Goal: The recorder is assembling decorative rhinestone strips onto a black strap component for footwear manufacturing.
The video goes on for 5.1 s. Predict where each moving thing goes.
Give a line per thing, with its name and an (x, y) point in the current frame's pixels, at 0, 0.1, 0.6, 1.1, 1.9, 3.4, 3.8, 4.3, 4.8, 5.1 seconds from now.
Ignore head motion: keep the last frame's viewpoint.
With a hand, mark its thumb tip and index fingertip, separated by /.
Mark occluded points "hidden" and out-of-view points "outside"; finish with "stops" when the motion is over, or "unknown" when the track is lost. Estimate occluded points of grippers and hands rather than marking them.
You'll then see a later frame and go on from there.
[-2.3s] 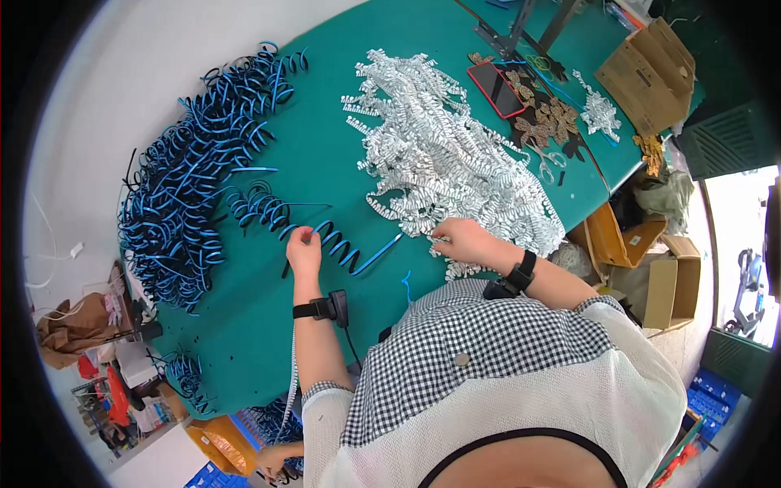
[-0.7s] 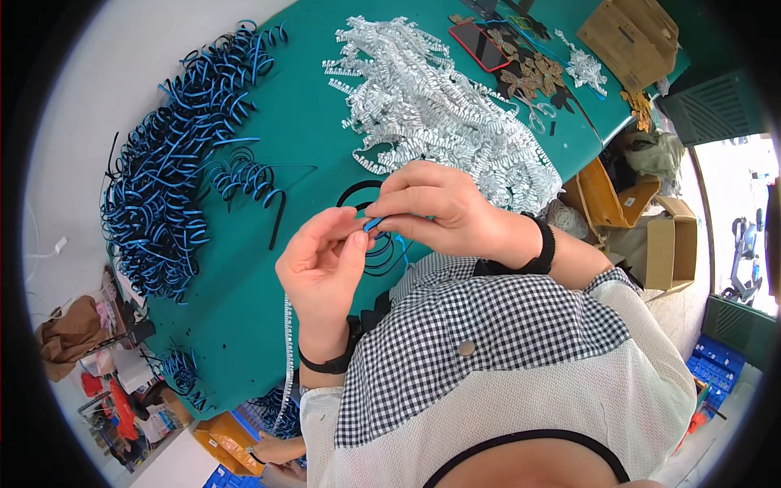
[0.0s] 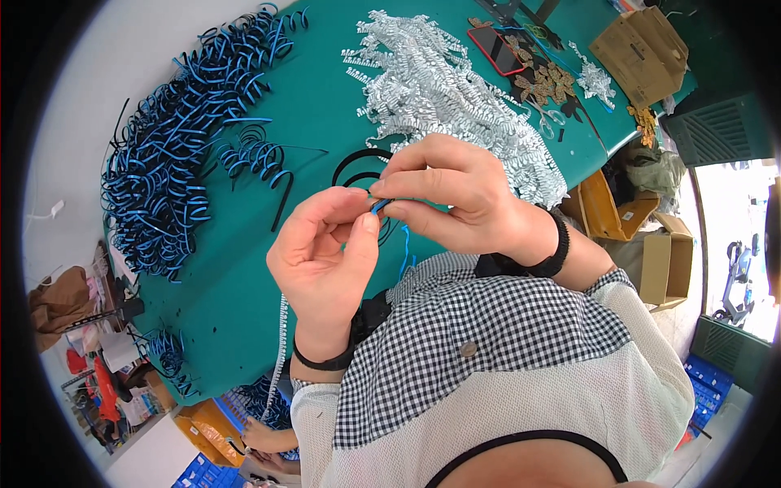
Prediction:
black coiled strap: (362, 183) (361, 181) (380, 211) (360, 166) (353, 156) (411, 211) (412, 211) (416, 32) (444, 41) (448, 63)
blue backing film strip: (379, 206) (379, 202) (369, 185) (387, 196) (396, 171) (396, 162) (386, 151) (441, 109) (316, 143) (400, 145)
left hand: (367, 219)/(351, 190) (367, 217)/(353, 190) (365, 201)/(355, 173) (378, 215)/(354, 170) (388, 198)/(368, 160) (335, 166)/(348, 135) (350, 144)/(373, 141) (418, 266)/(416, 255) (231, 246)/(237, 240) (329, 237)/(321, 224)
right hand: (395, 210)/(380, 188) (391, 210)/(379, 185) (386, 189)/(385, 172) (402, 196)/(407, 178) (416, 176)/(417, 170) (435, 187)/(423, 181) (447, 181)/(444, 171) (479, 36)/(488, 25) (532, 47)/(539, 39) (521, 56)/(535, 46)

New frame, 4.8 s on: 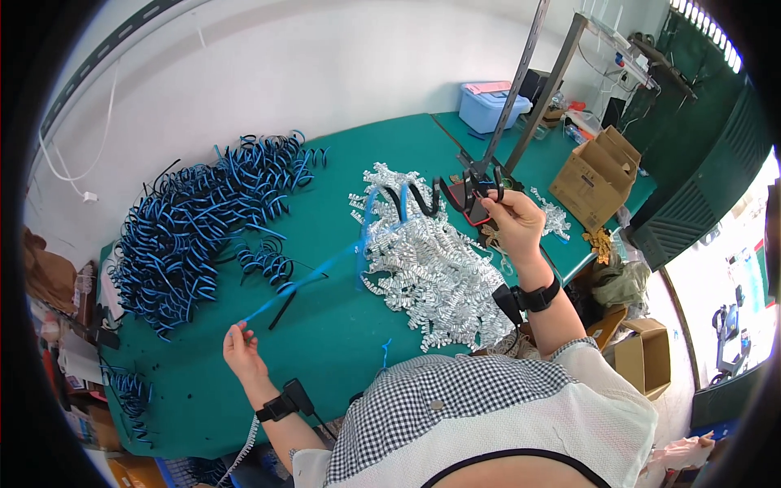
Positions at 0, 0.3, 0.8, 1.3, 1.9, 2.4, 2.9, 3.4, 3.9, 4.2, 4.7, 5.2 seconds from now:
black coiled strap: (427, 201) (427, 218) (398, 268) (427, 209) (386, 217) (419, 193) (404, 139) (357, 229) (364, 319) (371, 333) (344, 333) (324, 305)
blue backing film strip: (332, 262) (392, 272) (375, 292) (347, 278) (383, 291) (310, 303) (379, 435) (360, 408) hidden hidden hidden hidden
left hand: (236, 327)/(241, 324) (320, 344)/(314, 333) (389, 294)/(401, 275) (291, 316)/(299, 316) (421, 354)/(423, 352) (263, 352)/(265, 346) (388, 464)/(389, 465) (344, 431)/(343, 432) (328, 363)/(330, 355) (354, 336)/(355, 323) (310, 331)/(315, 328) (303, 313)/(303, 307)
right hand: (484, 203)/(489, 197) (473, 211)/(482, 204) (435, 253)/(452, 242) (480, 213)/(487, 204) (431, 215)/(441, 220) (468, 181)/(471, 177) (447, 146)/(450, 145) (398, 215)/(394, 209) (391, 295)/(384, 286) (396, 314)/(388, 304) (432, 289)/(425, 274) (432, 288)/(433, 285)

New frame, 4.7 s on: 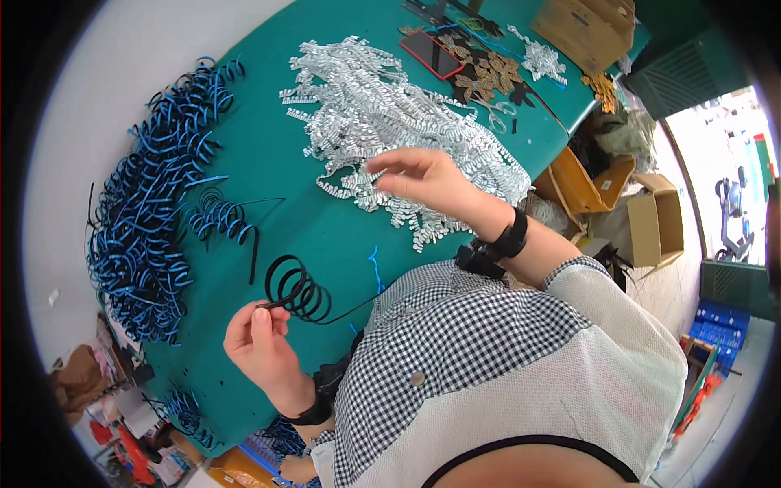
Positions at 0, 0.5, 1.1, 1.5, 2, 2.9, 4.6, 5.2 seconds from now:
black coiled strap: (297, 290) (271, 256) (261, 243) (253, 254) (228, 257) (218, 232) (316, 239) (279, 221)
silver rhinestone strip: hidden (394, 161) (375, 117) (305, 101) (200, 233) (104, 444) (278, 80) (337, 239)
left hand: (259, 309)/(263, 301) (252, 278)/(250, 270) (246, 267)/(249, 259) (225, 267)/(229, 260) (206, 269)/(210, 263) (208, 252)/(213, 243) (280, 209)/(285, 207) (234, 235)/(238, 220)
right hand: (388, 192)/(375, 172) (400, 170)/(400, 166) (384, 104)/(387, 115) (302, 32)/(306, 51) (106, 153)/(153, 146) unknown

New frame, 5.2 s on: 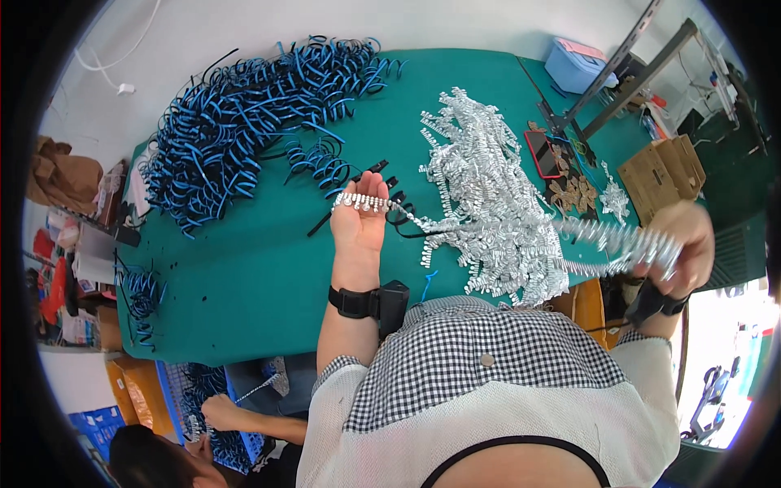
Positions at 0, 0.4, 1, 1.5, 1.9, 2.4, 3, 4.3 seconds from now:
black coiled strap: (393, 201) (373, 151) (368, 208) (412, 177) (407, 178) (448, 176) (441, 165) (442, 176)
silver rhinestone strip: (488, 227) (399, 266) (405, 228) (440, 265) (451, 264) (449, 251) (462, 235) (471, 233)
left hand: (347, 184)/(360, 176) (361, 168)/(364, 166) (441, 208)/(435, 193) (407, 182)/(403, 179) (384, 185)/(388, 180) (423, 198)/(427, 184) (435, 198)/(445, 183) (445, 221)/(458, 200)
right hand: (684, 284)/(654, 250) (475, 291)/(470, 281) (422, 237)/(415, 216) (464, 257)/(456, 240) (472, 253)/(459, 238) (464, 238)/(462, 220) (464, 212)/(466, 190) (472, 218)/(493, 190)

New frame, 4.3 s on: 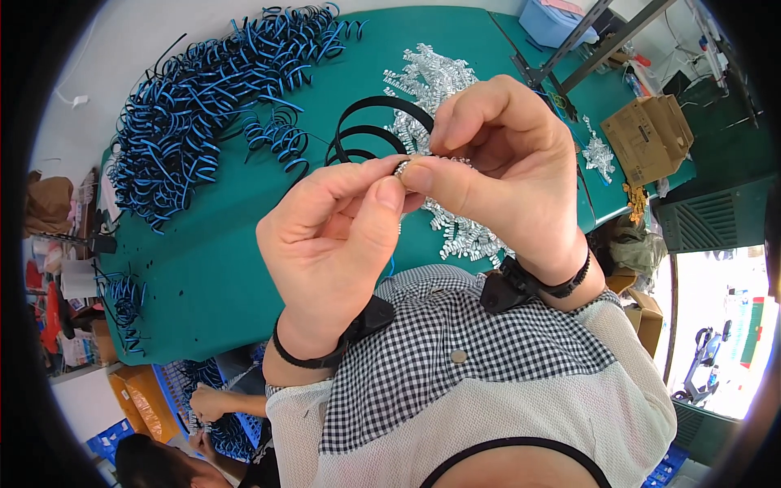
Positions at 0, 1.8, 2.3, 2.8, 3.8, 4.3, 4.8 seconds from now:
black coiled strap: (372, 132) (380, 139) (391, 133) (393, 148) (392, 193) (405, 211) (417, 201)
silver rhinestone strip: (415, 201) (417, 209) (418, 196) (425, 196) (404, 209) (399, 206) (442, 249)
left hand: (380, 189)/(396, 161) (322, 167)/(340, 151) (308, 157)/(334, 141) (313, 151)/(344, 146) (321, 188)/(343, 156) (369, 189)/(376, 182) (388, 187)/(417, 118)
right hand: (416, 181)/(441, 144) (430, 204)/(436, 192) (430, 185)/(448, 165) (429, 186)/(423, 161) (443, 196)/(435, 182) (430, 207)/(425, 193) (403, 181)/(397, 169)

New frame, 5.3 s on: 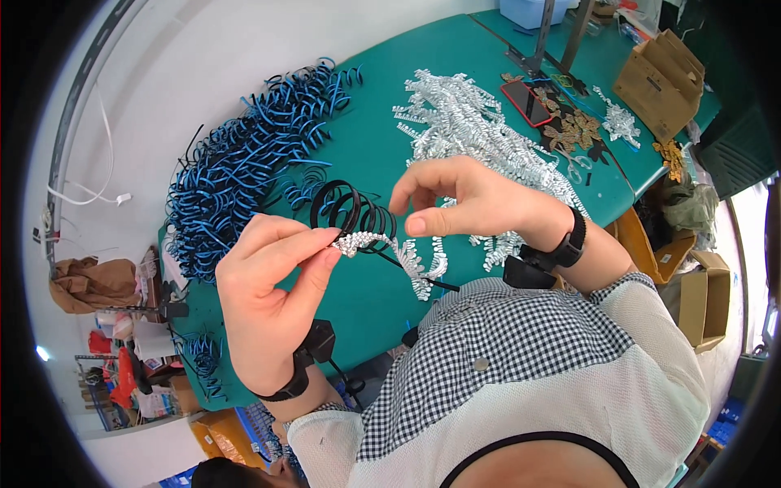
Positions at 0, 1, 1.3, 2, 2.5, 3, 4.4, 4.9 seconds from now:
black coiled strap: (354, 215) (248, 166) (231, 156) (225, 169) (223, 184) (318, 283) (395, 232) (405, 258)
silver rhinestone strip: (400, 253) (348, 221) (356, 193) (367, 191) (416, 173) (396, 261) (423, 223) (434, 241)
left hand: (332, 255)/(330, 231) (260, 195)/(247, 183) (255, 188)/(239, 175) (248, 194)/(233, 183) (250, 213)/(240, 205) (305, 278)/(300, 261) (346, 278)/(341, 248) (347, 311)/(338, 283)
right hand: (409, 232)/(395, 200) (379, 202)/(390, 183) (375, 241)/(378, 203) (388, 217)/(386, 220) (473, 162)/(463, 188) (446, 248)/(436, 233) (441, 226)/(437, 204) (470, 226)/(469, 203)

